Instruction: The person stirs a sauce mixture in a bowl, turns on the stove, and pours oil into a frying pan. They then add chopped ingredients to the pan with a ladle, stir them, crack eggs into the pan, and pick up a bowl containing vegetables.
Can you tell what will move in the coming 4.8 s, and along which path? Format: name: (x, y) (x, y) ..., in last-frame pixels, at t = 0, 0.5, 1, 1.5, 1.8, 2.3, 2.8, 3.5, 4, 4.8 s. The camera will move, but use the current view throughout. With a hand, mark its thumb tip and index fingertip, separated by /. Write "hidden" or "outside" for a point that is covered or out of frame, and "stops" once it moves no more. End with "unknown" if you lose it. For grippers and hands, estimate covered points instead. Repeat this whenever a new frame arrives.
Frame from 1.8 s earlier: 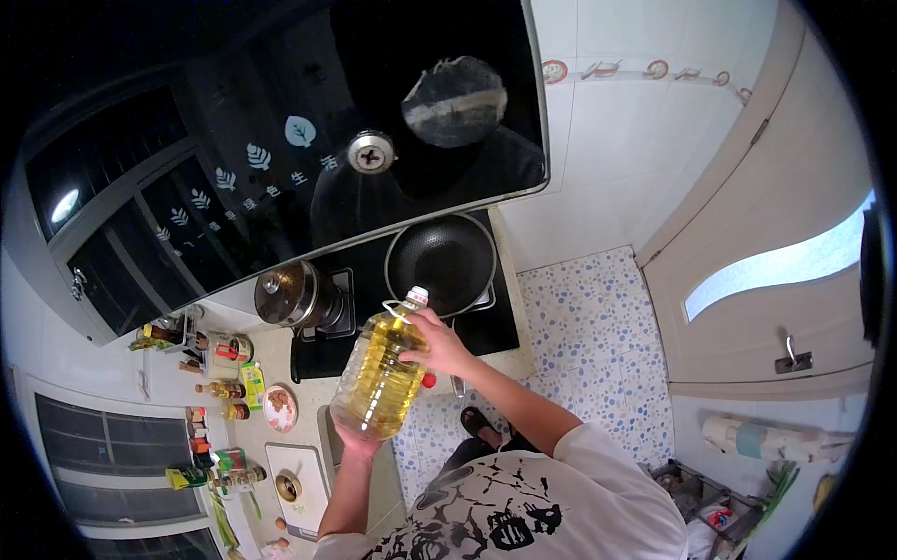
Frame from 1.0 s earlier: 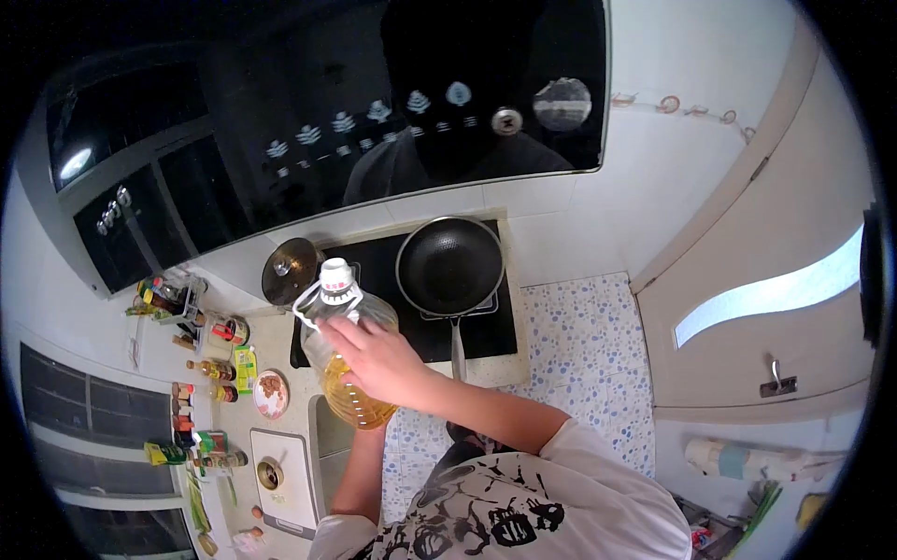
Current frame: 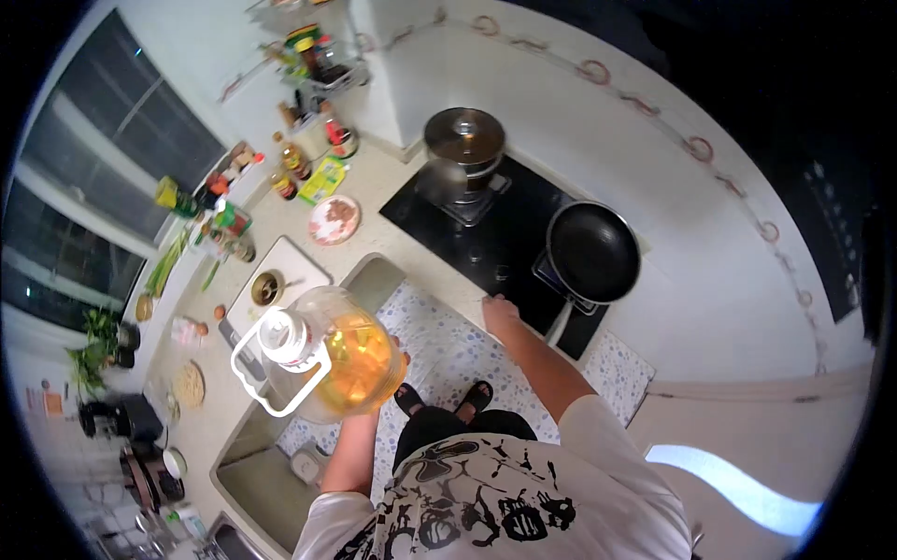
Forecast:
large plastic bottle of cooking oil: (338, 357) hidden hidden hidden hidden hidden hidden (367, 366) (402, 326) (406, 311)
red bottle cap: (475, 314) (444, 306) (213, 337) (209, 349) (209, 361) (258, 321) (262, 320) (306, 327) (389, 314) (397, 301)
right hand: (490, 316)/(489, 303) (443, 311)/(445, 301) (232, 351)/(195, 323) (224, 348)/(193, 346) (223, 345)/(199, 354) (253, 344)/(271, 316) (248, 347)/(264, 314) (300, 350)/(300, 354) (385, 323)/(389, 328) (393, 301)/(395, 299)

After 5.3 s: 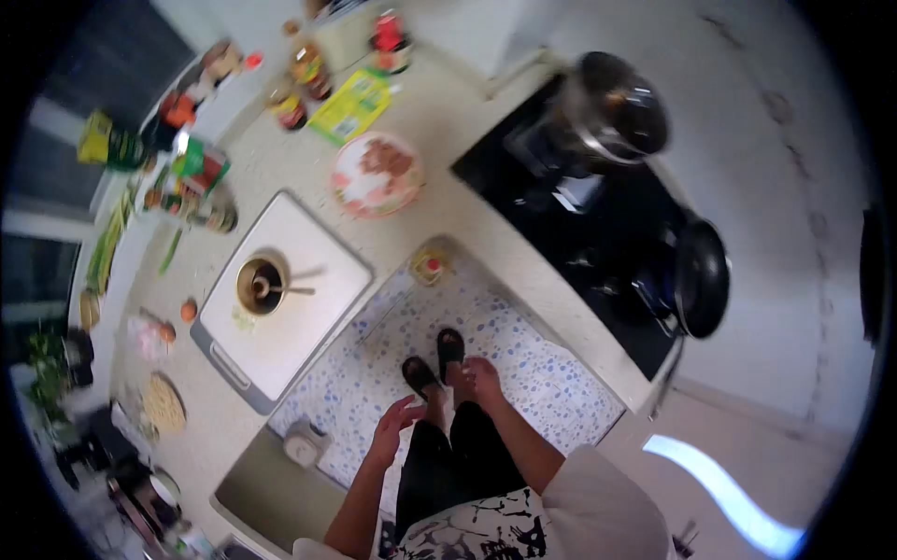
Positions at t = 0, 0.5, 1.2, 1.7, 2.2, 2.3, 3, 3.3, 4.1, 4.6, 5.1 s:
black frying pan: (702, 277) (702, 277) (702, 281) (710, 286) (713, 281) (712, 282) (713, 283) (720, 284) (714, 280) (715, 302) (710, 282)
left hand: (400, 407)/(412, 397) (618, 411)/(614, 395) (683, 378)/(671, 382) (679, 385)/(667, 388) (686, 384)/(670, 383) (686, 384)/(670, 382) (677, 383)/(661, 380) (701, 380)/(682, 383) (667, 384)/(661, 372) (666, 404)/(665, 393) (662, 386)/(660, 375)
right hand: (471, 363)/(466, 359) (621, 422)/(603, 415) (657, 421)/(644, 422) (661, 408)/(658, 396) (679, 408)/(677, 383) (684, 409)/(682, 384) (675, 410)/(676, 383) (695, 423)/(699, 387) (679, 412)/(673, 381) (665, 418)/(668, 389) (678, 415)/(678, 385)

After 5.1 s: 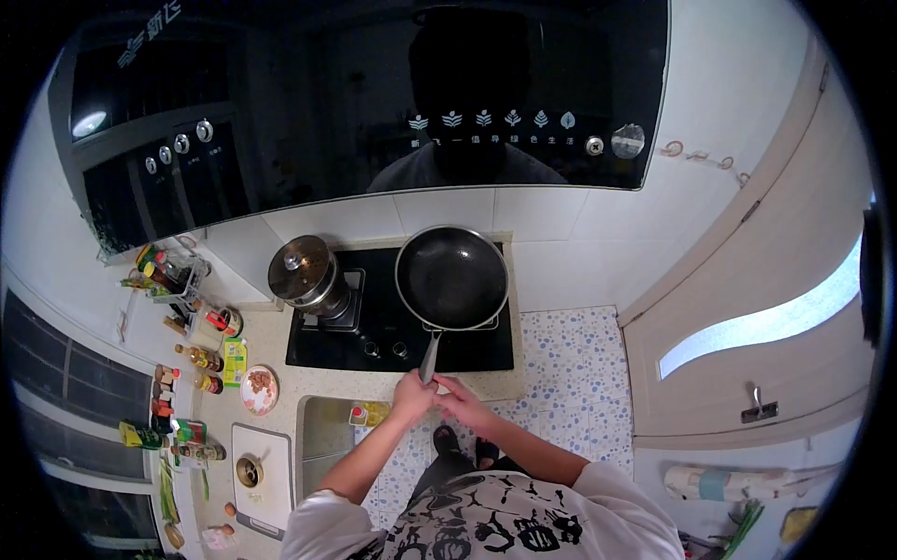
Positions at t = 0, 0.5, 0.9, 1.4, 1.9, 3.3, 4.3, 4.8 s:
left hand: (433, 384)/(428, 379) (433, 391)/(432, 386) (436, 382)/(429, 379) (434, 392)/(436, 387) (435, 381)/(429, 378) (437, 379)/(436, 375) (456, 375)/(447, 375) (446, 374)/(442, 367)
right hand: (435, 397)/(432, 377) (432, 406)/(429, 381) (436, 406)/(434, 376) (432, 414)/(431, 384) (433, 408)/(435, 375) (434, 408)/(433, 373) (446, 403)/(451, 372) (460, 401)/(467, 366)

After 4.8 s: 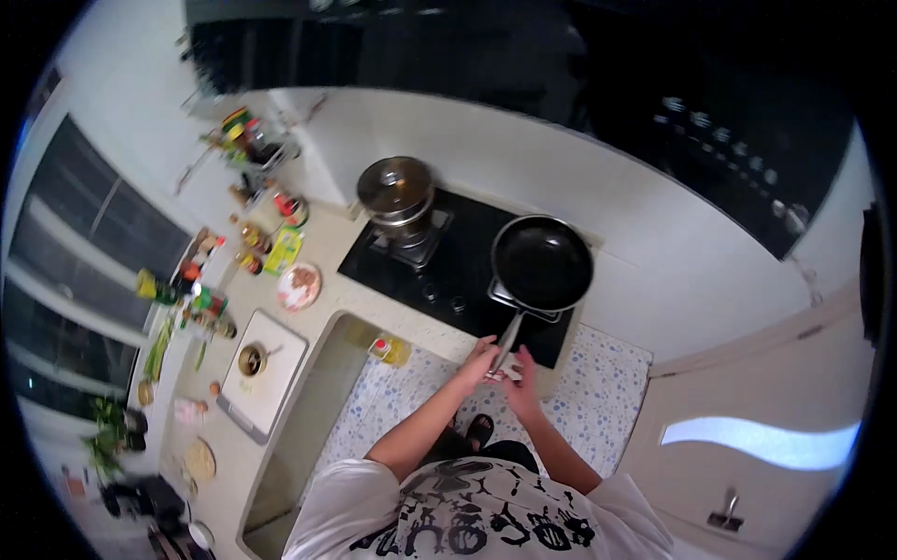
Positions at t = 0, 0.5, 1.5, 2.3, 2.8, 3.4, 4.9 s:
left hand: (499, 347)/(495, 338) (357, 411)/(367, 405) (243, 390)/(226, 374) (237, 387)/(230, 380) (222, 467)/(227, 465) outside outside
right hand: (500, 379)/(522, 348) (444, 382)/(450, 381) (260, 403)/(260, 394) (261, 400)/(262, 393) (248, 430)/(245, 424) (250, 557)/(251, 556) unknown

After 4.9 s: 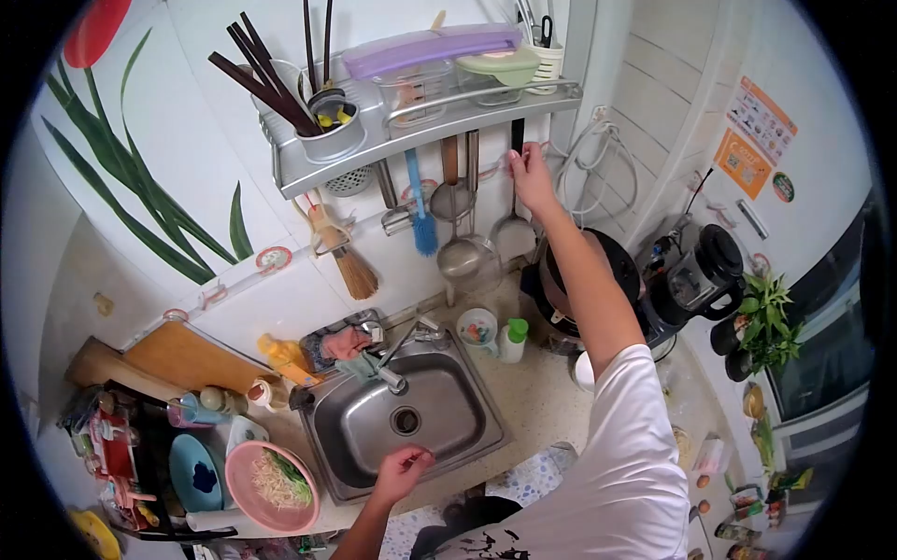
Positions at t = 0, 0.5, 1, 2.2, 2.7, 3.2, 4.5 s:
metal spatula with black handle: (513, 235) (554, 302) (549, 290) (510, 242) stops
metal ladle with wooden handle: (458, 258) (458, 258) (458, 258) (467, 265) (513, 331) (576, 423) outside
left hand: (425, 456)/(430, 457) (441, 455)/(444, 456) (440, 465)/(441, 465) (415, 469)/(419, 468) (420, 472)/(424, 471) (379, 488)/(370, 460) outside
right hand: (509, 151)/(515, 152) (519, 164)/(523, 167) (521, 166)/(525, 165) (449, 199)/(462, 201) (468, 222)/(481, 240) (491, 446)/(497, 437) outside

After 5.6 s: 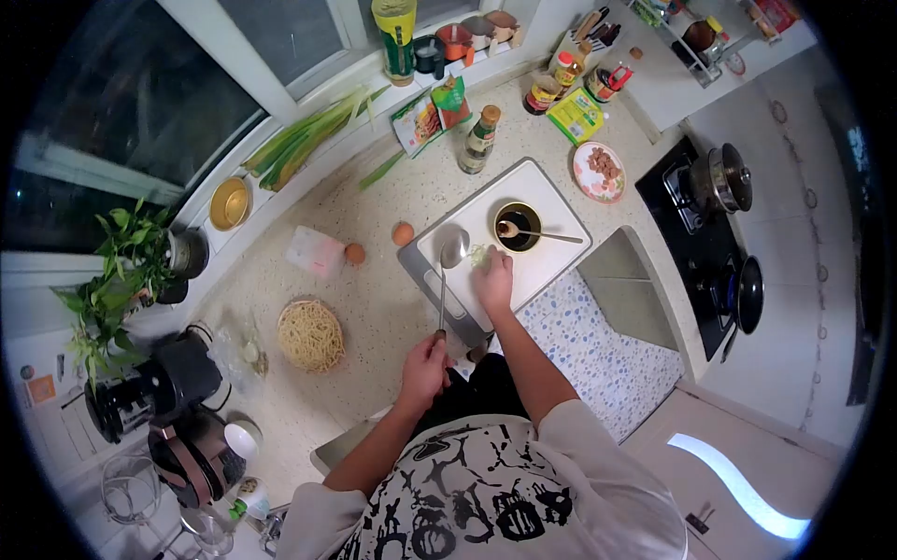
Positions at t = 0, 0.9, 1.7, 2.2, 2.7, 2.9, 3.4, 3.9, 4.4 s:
metal ladle with wooden handle: (451, 246) (450, 257) (448, 261) (465, 259) (458, 265) (438, 263) (438, 263) (462, 269) (470, 269)
chopped green onion: (478, 256) (460, 258) (455, 262) (470, 261) (462, 268) (444, 264) (447, 265) (471, 272) (476, 272)
left hand: (441, 341)/(449, 340) (423, 346)/(445, 340) (416, 352)/(437, 349) (427, 351)/(447, 349) (419, 357)/(441, 352) (405, 359)/(426, 352) (405, 358)/(426, 353) (419, 357)/(439, 355) (426, 359)/(445, 357)
right hand: (478, 268)/(490, 246) (467, 274)/(464, 267) (488, 270)/(489, 262) (468, 277)/(459, 268) (473, 277)/(465, 267) (499, 278)/(496, 264) (481, 281)/(478, 267) (497, 284)/(497, 273) (469, 289)/(466, 281)

